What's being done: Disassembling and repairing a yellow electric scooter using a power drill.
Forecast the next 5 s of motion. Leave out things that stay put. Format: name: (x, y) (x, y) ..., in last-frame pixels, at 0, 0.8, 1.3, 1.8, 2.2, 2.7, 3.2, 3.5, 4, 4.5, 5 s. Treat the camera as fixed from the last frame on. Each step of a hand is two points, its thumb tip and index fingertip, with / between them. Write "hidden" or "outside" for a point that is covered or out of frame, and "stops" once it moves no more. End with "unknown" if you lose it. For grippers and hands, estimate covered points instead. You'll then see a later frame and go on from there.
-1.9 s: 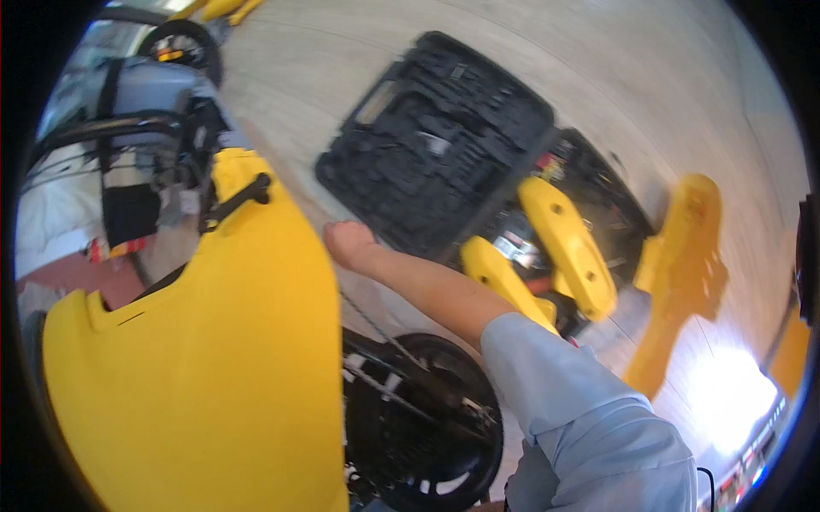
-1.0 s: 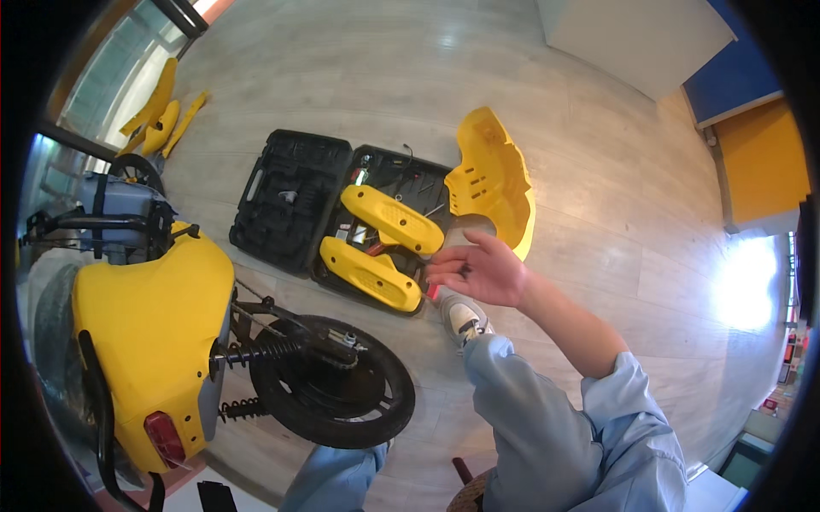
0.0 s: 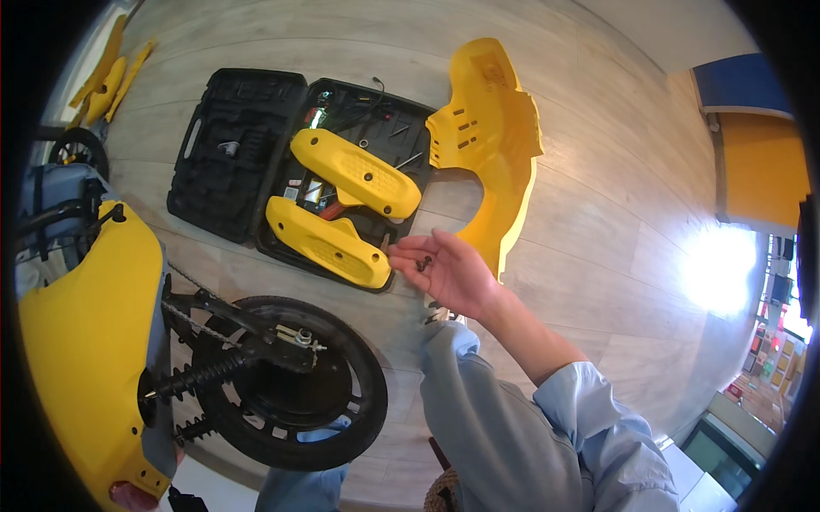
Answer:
black cordless drill: (187, 502) (197, 507) (201, 509) outside outside outside (463, 440) (577, 435) (397, 497) (378, 511) (374, 294)
left hand: (203, 461)/(205, 447) (200, 462)/(200, 447) (202, 453)/(202, 438) outside/(189, 507) outside outside outside (304, 474)/(293, 485) (333, 475)/(321, 481) (340, 480)/(327, 482) (389, 506)/(385, 507)
right hand: (436, 232)/(403, 243) (415, 144)/(411, 143) (419, 140)/(410, 134) (440, 275)/(436, 269) (456, 428)/(435, 408) outside (435, 407)/(442, 414) (592, 395)/(521, 371) (305, 488)/(321, 440) (287, 495)/(297, 461) (364, 338)/(382, 321)

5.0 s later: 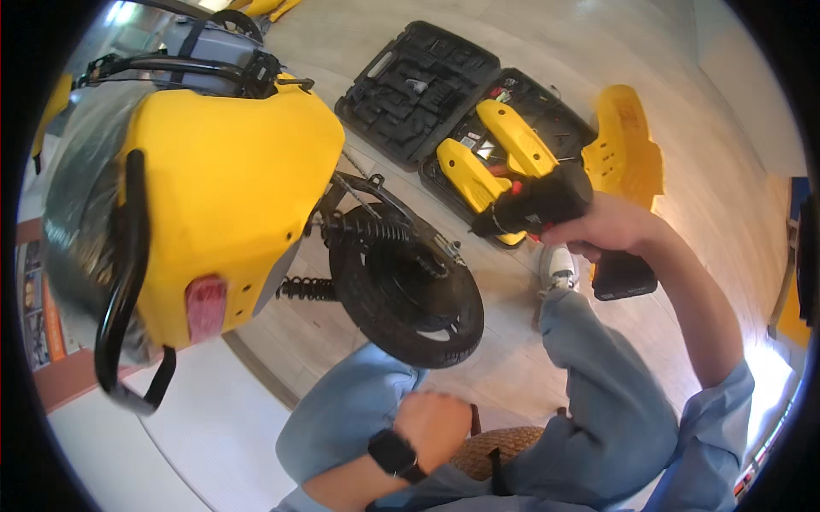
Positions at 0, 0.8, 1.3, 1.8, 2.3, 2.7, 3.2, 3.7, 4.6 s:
black cordless drill: (564, 215) (507, 205) (503, 188) (493, 184) (495, 182) (496, 183) (497, 183) (548, 181) (539, 246)
left hand: (455, 422)/(447, 423) (439, 401)/(427, 399) (438, 402)/(429, 401) (441, 401)/(432, 401) (444, 407)/(435, 407) (435, 413)/(423, 414) (433, 419)/(420, 420) (436, 419)/(423, 420) (444, 430)/(429, 433)
right hand: (548, 240)/(555, 238) (526, 230)/(506, 226) (521, 208)/(526, 211) (507, 209)/(521, 212) (506, 207)/(518, 213) (514, 207)/(505, 217) (513, 205)/(507, 216) (552, 201)/(540, 210) (539, 242)/(515, 252)

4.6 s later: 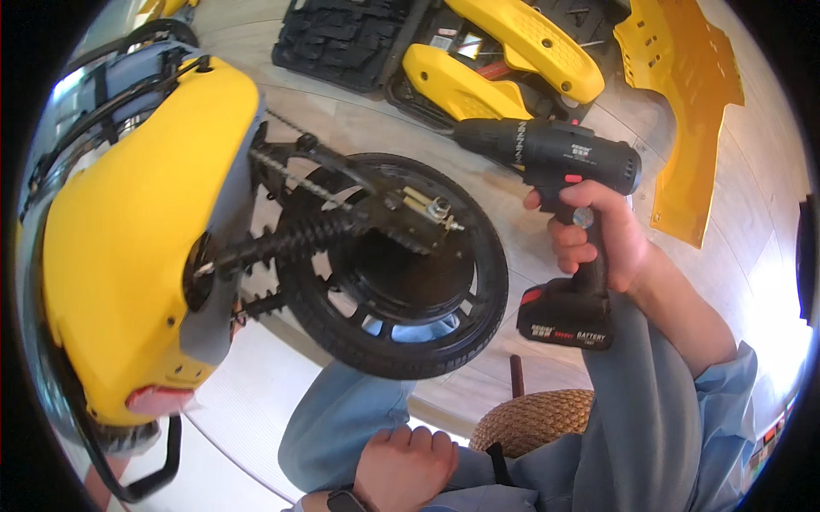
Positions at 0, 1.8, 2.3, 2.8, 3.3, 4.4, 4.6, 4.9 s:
black cordless drill: (570, 198) (633, 476) (633, 392) (607, 410) (585, 426) (528, 472) (515, 483) (510, 477)
left hand: (452, 451)/(431, 458) (522, 435)/(521, 435) (509, 439)/(507, 444) (451, 398)/(443, 359) (387, 374)/(382, 322) (454, 409)/(448, 419) (468, 421)/(462, 429) (471, 428)/(462, 439)
right hand: (568, 193)/(533, 208) outside/(562, 394) (655, 348)/(623, 341) (630, 367)/(616, 372) (608, 384)/(592, 382) (488, 469)/(507, 434) (474, 475)/(487, 455) (469, 472)/(473, 447)

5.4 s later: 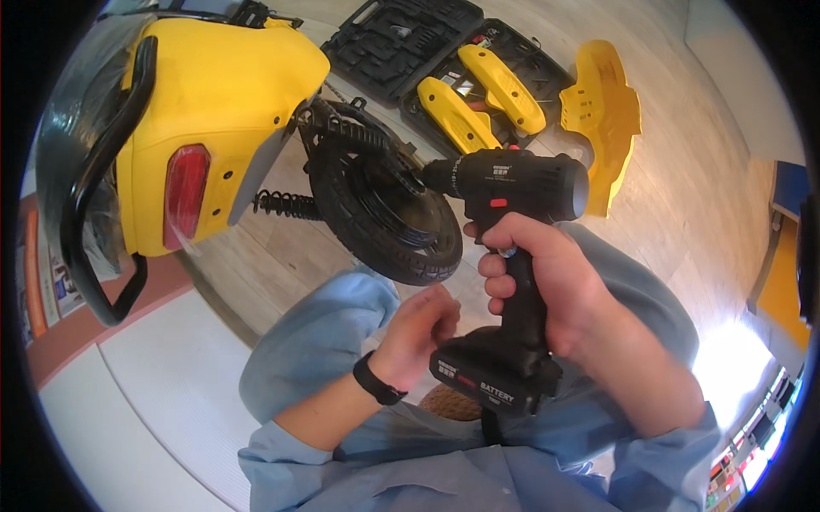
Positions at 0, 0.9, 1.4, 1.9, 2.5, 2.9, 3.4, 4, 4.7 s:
black cordless drill: (515, 250) (510, 231) (505, 235) (492, 225) (494, 222) (487, 221) (519, 196) (515, 220) (520, 197)
left hand: (454, 303)/(446, 315) (475, 328)/(452, 338) (462, 326)/(441, 339) (458, 329)/(438, 343) (461, 327)/(441, 340) (461, 328)/(441, 342) (470, 315)/(451, 330) (480, 302)/(459, 324) (469, 300)/(457, 324)
right hand: (489, 228)/(487, 238) (538, 248)/(517, 230) (534, 254)/(516, 237) (511, 241)/(498, 234) (516, 240)/(495, 231) (512, 237)/(491, 230) (537, 218)/(515, 209) (534, 229)/(528, 215) (525, 218)/(514, 218)

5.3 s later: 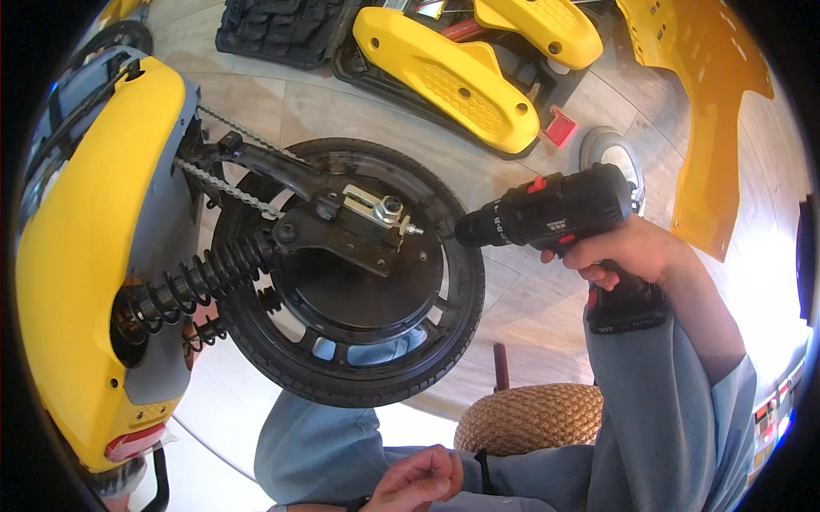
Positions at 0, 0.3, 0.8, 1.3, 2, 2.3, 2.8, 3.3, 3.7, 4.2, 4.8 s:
black cordless drill: (570, 220) (572, 206) (566, 200) (572, 195) (566, 223) (564, 232) (546, 203) (518, 184) (544, 148) (555, 220) (691, 357)
left hand: (448, 482)/(441, 488) (442, 483)/(437, 488) (434, 481)/(429, 488) (428, 481)/(424, 488) (446, 482)/(440, 487) (449, 476)/(442, 486) (431, 476)/(428, 483) (424, 475)/(422, 482) (426, 473)/(421, 481) (441, 463)/(436, 479) (393, 489)/(393, 502)
right hand: (573, 264)/(557, 260) (576, 238)/(555, 240) (578, 237)/(546, 240) (577, 235)/(549, 236) (587, 268)/(547, 265) (584, 281)/(547, 275) (574, 260)/(533, 245) (563, 247)/(523, 213) (597, 233)/(544, 177) (598, 285)/(522, 224) (728, 340)/(629, 282)

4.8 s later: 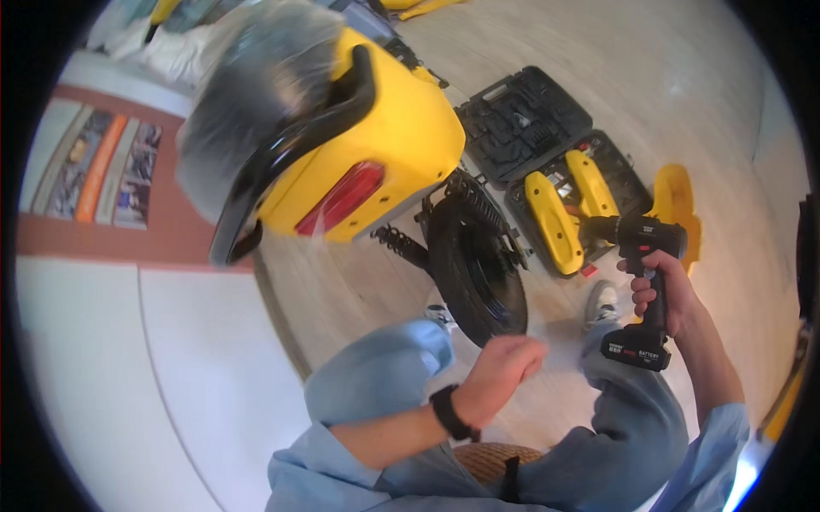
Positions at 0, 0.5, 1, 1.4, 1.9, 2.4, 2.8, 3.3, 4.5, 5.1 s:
black cordless drill: (647, 275) (651, 318) (597, 275) (588, 281) (580, 282) (579, 288) (582, 289) (569, 266) (584, 261) (583, 246)
plastic-wrapped black scooter seat: (256, 102) (256, 102) (256, 102) (256, 102) (256, 102) (256, 102) (256, 102) (256, 102) (207, 28) (202, 26)
left hand: (544, 343)/(528, 369) (597, 275)/(610, 289) (540, 258)/(558, 271) (370, 231)/(381, 237) (294, 232)/(324, 226) (236, 245)/(270, 225) (235, 233)/(256, 218) (243, 210)/(158, 176) (144, 94)/(120, 72) (134, 85)/(116, 68)
right hand: (650, 254)/(629, 260) (655, 280)/(635, 278) (594, 255)/(570, 256) (587, 236)/(559, 245) (586, 236)/(559, 243) (578, 238)/(553, 248) (577, 243)/(552, 251) (571, 230)/(544, 238) (598, 231)/(565, 233) (589, 216)/(557, 219)

